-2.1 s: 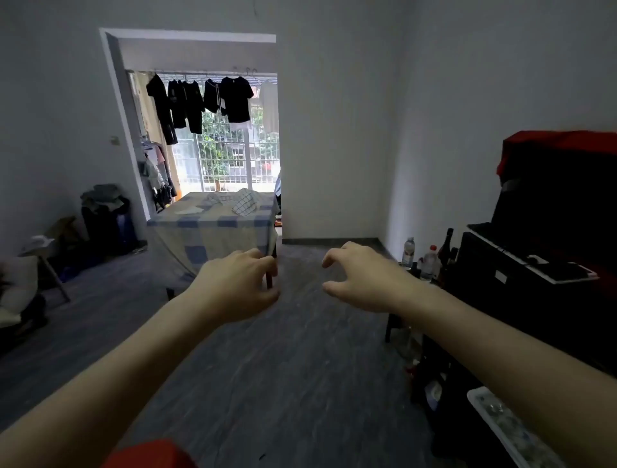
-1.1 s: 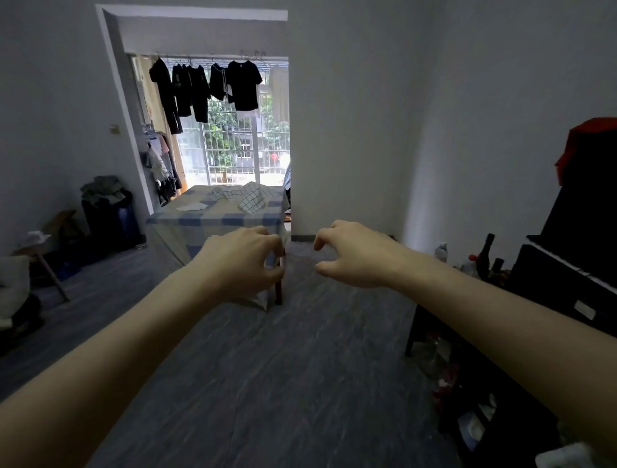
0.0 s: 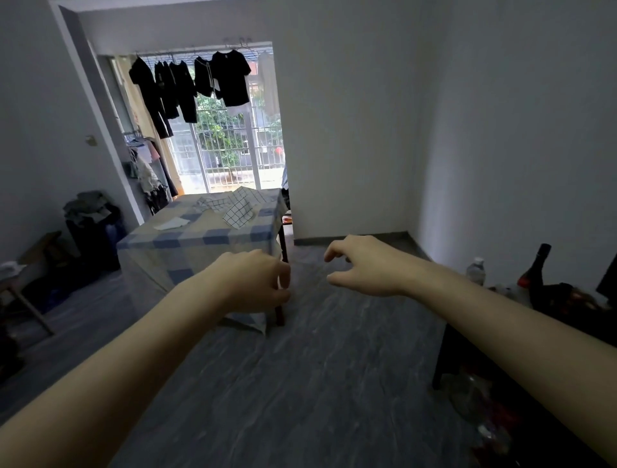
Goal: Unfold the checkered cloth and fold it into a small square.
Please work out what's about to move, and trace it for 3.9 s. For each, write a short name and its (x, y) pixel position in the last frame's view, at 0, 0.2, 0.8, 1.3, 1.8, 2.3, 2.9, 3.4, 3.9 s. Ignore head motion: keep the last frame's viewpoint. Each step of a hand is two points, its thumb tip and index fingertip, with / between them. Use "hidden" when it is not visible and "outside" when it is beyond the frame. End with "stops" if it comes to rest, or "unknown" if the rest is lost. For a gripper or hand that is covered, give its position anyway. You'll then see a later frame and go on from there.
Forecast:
left hand: (293, 292)/(292, 282) (279, 270)/(278, 264) (201, 227)/(204, 219) (211, 210)/(212, 205) (227, 194)/(229, 192) (212, 194)/(215, 194) (214, 202)/(217, 201) (221, 212)/(221, 212) (223, 215)/(225, 212)
right hand: (325, 275)/(321, 255) (309, 261)/(307, 247) (222, 227)/(222, 220) (225, 202)/(223, 198) (245, 180)/(243, 179) (228, 183)/(227, 183) (228, 194)/(228, 196) (235, 194)/(235, 195) (234, 202)/(237, 201)

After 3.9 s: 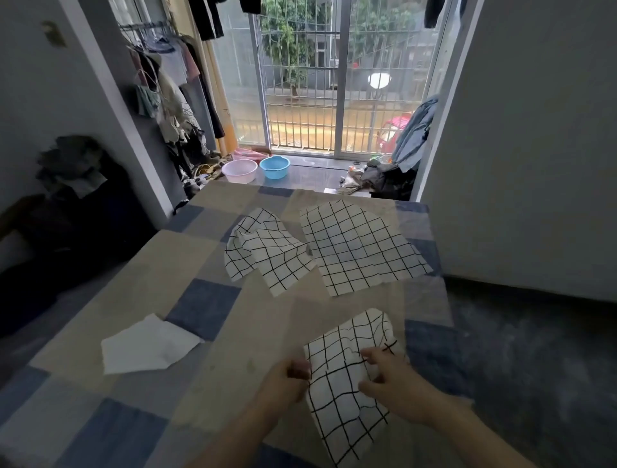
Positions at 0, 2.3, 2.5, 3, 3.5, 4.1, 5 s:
white checkered cloth: (349, 378) (350, 361) (337, 368) (333, 389) (326, 386) stops
left hand: (301, 390)/(310, 375) (246, 311)/(249, 304) (242, 316)/(239, 308) (304, 340)/(310, 315) (316, 370)/(322, 345) (276, 362)/(279, 336) (279, 364)/(280, 335)
right hand: (356, 383)/(358, 349) (456, 351)/(459, 368) (440, 381)/(439, 391) (424, 398)/(434, 396) (332, 363)/(340, 339) (383, 374)/(392, 348) (313, 364)/(324, 338)

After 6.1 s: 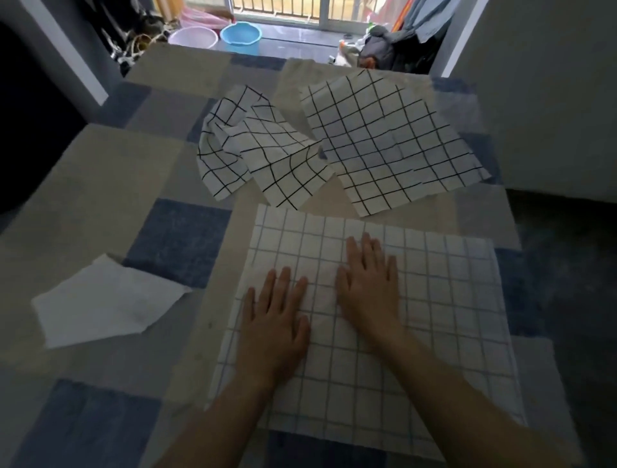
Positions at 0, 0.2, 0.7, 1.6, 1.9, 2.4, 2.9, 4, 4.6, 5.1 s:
white checkered cloth: (371, 328) (371, 324) (377, 321) (365, 311) (364, 305) (345, 311) (345, 335) (341, 358) stops
left hand: (303, 315)/(301, 277) (302, 315)/(300, 276) (373, 259)/(375, 230) (276, 205)/(276, 201) (276, 178)/(282, 174) (245, 177)/(254, 173) (204, 223)/(210, 221) (286, 367)/(299, 335) (311, 375)/(318, 323) (307, 369)/(317, 321)
right hand: (344, 266)/(354, 237) (405, 263)/(420, 237) (407, 263)/(427, 237) (404, 259)/(423, 227) (393, 240)/(390, 221) (428, 252)/(427, 248) (512, 288)/(503, 279) (410, 396)/(427, 346) (400, 399)/(413, 348) (403, 398)/(415, 346)

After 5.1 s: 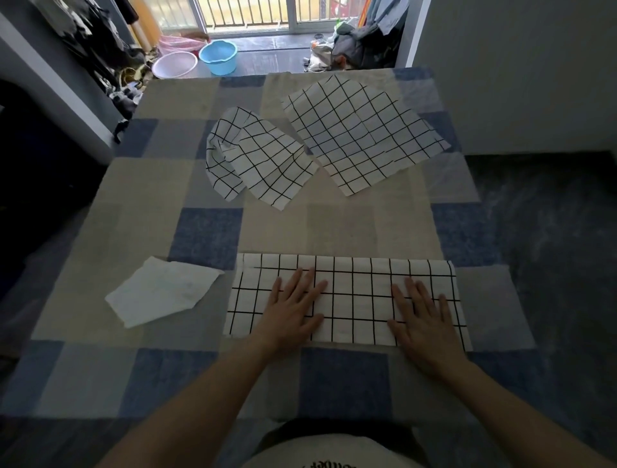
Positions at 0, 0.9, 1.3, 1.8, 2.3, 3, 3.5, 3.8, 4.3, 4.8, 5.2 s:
left hand: (321, 314)/(323, 278) (310, 279)/(317, 254) (374, 298)/(378, 268) (273, 275)/(271, 250) (341, 288)/(339, 254) (291, 285)/(285, 257) stops
right hand: (393, 319)/(399, 284) (392, 317)/(399, 281) (390, 319)/(398, 288) (392, 321)/(398, 288) (393, 322)/(399, 289) (390, 319)/(398, 286) (284, 278)/(287, 250) (344, 276)/(350, 249) (417, 262)/(444, 242) (320, 292)/(327, 262) (404, 284)/(418, 257)

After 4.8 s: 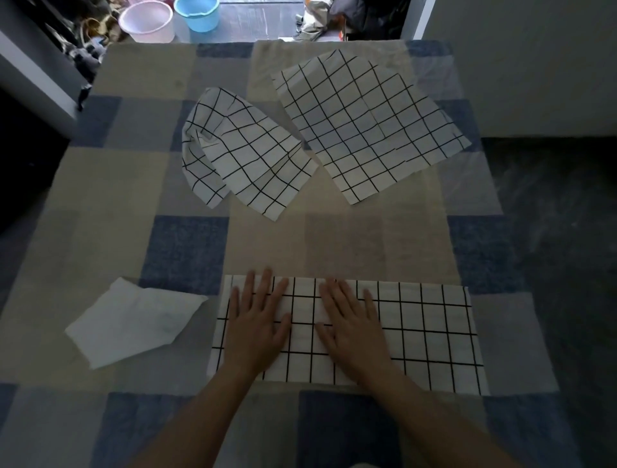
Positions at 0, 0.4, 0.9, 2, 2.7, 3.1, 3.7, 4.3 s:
white checkered cloth: (347, 333) (345, 331) (348, 332) (352, 338) (431, 370) (468, 271) (499, 332) (457, 398)
left hand: (287, 314)/(280, 279) (288, 313)/(281, 278) (290, 315)/(254, 266) (267, 354)/(289, 325) (501, 305)/(495, 305) (560, 115)/(543, 126) (421, 365)/(443, 349) (423, 463)/(431, 435)
right hand: (320, 323)/(328, 286) (417, 316)/(433, 283) (414, 317)/(432, 281) (425, 301)/(436, 288) (519, 330)/(521, 270) outside (556, 423)/(563, 425) outside

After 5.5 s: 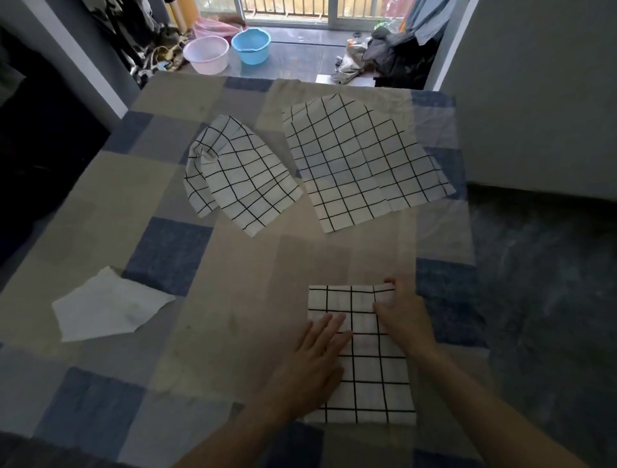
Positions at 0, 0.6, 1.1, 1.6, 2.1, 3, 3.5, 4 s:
left hand: (343, 365)/(349, 330) (349, 409)/(353, 359) (351, 412)/(353, 359) (349, 408)/(354, 357) (339, 405)/(350, 369) (327, 391)/(334, 356) (339, 411)/(332, 356) (345, 422)/(334, 354)
right hand: (378, 303)/(383, 279) (376, 305)/(392, 281) (388, 410)/(409, 369) (346, 373)/(353, 337) (366, 382)/(377, 345) (366, 386)/(376, 347) (413, 384)/(423, 346) (389, 395)/(394, 353)

